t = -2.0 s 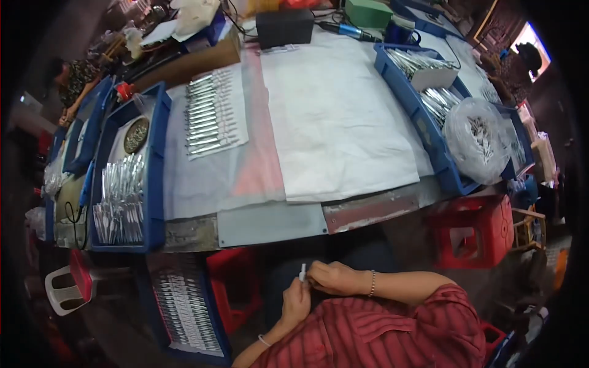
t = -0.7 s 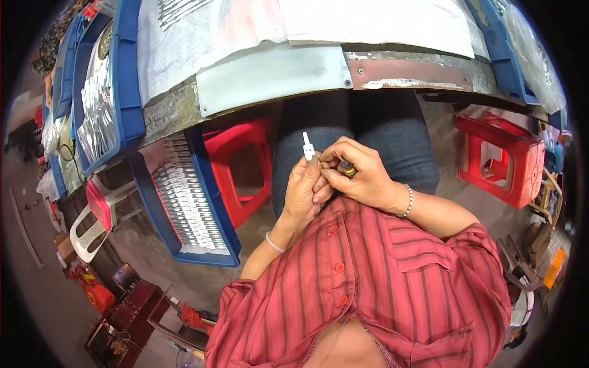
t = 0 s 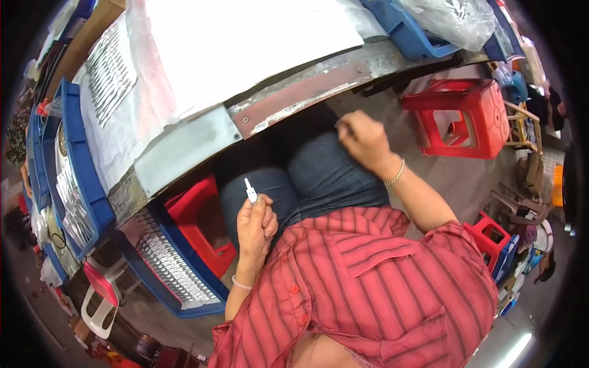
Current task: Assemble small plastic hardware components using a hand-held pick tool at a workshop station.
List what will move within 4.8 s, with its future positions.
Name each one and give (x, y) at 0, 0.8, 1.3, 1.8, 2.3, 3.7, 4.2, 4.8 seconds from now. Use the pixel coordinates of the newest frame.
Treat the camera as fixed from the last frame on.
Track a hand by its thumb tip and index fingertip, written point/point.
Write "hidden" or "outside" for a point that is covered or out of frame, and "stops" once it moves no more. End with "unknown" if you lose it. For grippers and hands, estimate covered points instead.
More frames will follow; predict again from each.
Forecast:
metal drawing compass with white plastic head: (253, 199) (270, 189) (266, 188) (250, 193) (248, 193) (250, 203) (243, 207) (199, 181)
small screwdriver-like pick with dark and yellow handle: (348, 131) (330, 98) (56, 135) (69, 124) (45, 147) (253, 187) hidden hidden
left hand: (259, 198)/(268, 202) (276, 190)/(287, 195) (275, 192)/(285, 190) (262, 192)/(272, 191) (258, 196)/(270, 195) (259, 212)/(272, 211) (247, 214)/(257, 194) (172, 224)/(207, 174)
right hand: (343, 128)/(344, 123) (308, 101)/(302, 97) (58, 136)/(56, 133) (73, 122)/(72, 119) (53, 164)/(55, 159) (242, 208)/(239, 198) (260, 184)/(244, 173) (236, 156)/(221, 151)

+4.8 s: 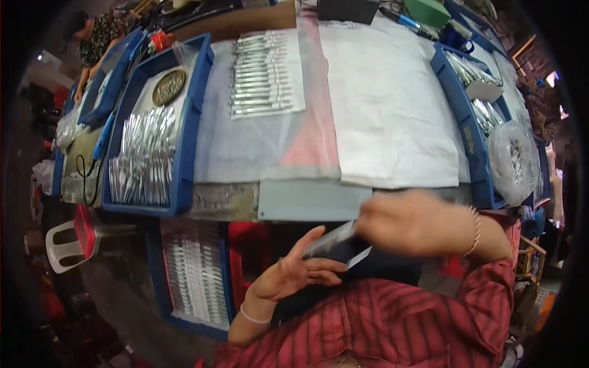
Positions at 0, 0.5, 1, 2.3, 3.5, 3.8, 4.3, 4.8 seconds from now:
metal drawing compass with white plastic head: (341, 239) (338, 32) (337, 30) (339, 25) hidden hidden hidden hidden
metal drawing compass with white plastic head: (260, 37) (260, 37) (260, 37) (260, 37) (273, 179) (329, 279) (333, 273) (330, 259)
small screwdriver-like pick with dark and yellow handle: hidden (356, 31) (354, 26) (327, 260) (343, 266) (367, 256) (359, 249) (357, 264)
left hand: (288, 260)/(322, 230) (340, 264)/(325, 245) (339, 257)/(326, 238) (253, 54)/(257, 45) (263, 195)/(264, 177) (323, 283)/(327, 276) (330, 276)/(339, 279) (334, 261)/(341, 267)
right hand: (382, 236)/(376, 228) (357, 35)/(355, 30) (353, 30)/(354, 25) (325, 265)/(311, 256) (348, 272)/(342, 265) (352, 262)/(347, 253) (345, 247)/(339, 243) (370, 282)/(359, 264)

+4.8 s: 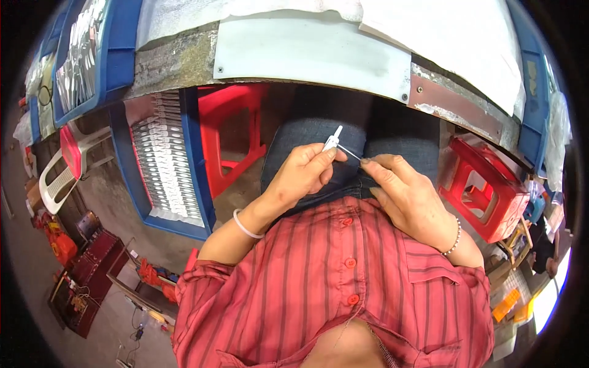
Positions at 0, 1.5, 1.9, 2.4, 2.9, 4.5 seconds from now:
small screwdriver-like pick with dark and yellow handle: (366, 163) (361, 151) (358, 149) (354, 146) (361, 157) (348, 146)
left hand: (334, 151)/(342, 161) (335, 150)/(330, 155) (335, 147)/(327, 151) (337, 145)/(329, 150) (333, 144)/(334, 155) (333, 141)/(332, 147)
right hand: (379, 194)/(370, 165) (365, 162)/(358, 147) (360, 151)/(356, 148) (360, 159)/(351, 140) (379, 181)/(364, 157) (358, 160)/(340, 135)

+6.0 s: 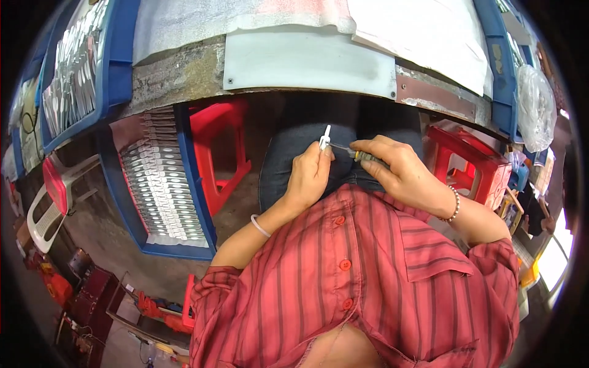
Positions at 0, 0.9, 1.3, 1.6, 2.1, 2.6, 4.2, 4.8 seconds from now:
small screwdriver-like pick with dark and yellow handle: (361, 155) (349, 148) (356, 150) (355, 150) (356, 151) (356, 154) (349, 146) (349, 147)
right hand: (368, 161)/(358, 146) (361, 164)/(338, 143) (354, 159)/(343, 144) (373, 169)/(357, 148) (372, 169)/(356, 148) (373, 169)/(357, 151) (358, 162)/(337, 140) (354, 159)/(332, 139)

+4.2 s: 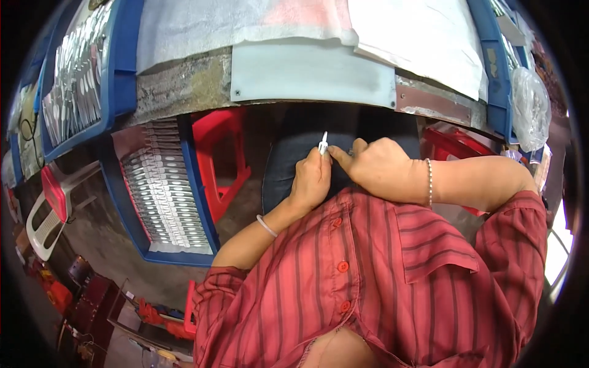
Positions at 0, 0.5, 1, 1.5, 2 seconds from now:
metal drawing compass with white plastic head: (322, 150) (324, 149) (324, 147) (319, 157) (329, 171)
small screwdriver-like pick with dark and yellow handle: (349, 154) (349, 154) (359, 160) (370, 167) (382, 173)
left hand: (326, 153)/(325, 158) (327, 153)/(326, 157) (327, 151)/(325, 155) (325, 164)/(329, 156) (325, 177)/(322, 169)
right hand: (358, 168)/(338, 148) (354, 166)/(333, 147) (353, 157)/(334, 143) (346, 186)/(339, 174) (321, 193)/(328, 201)

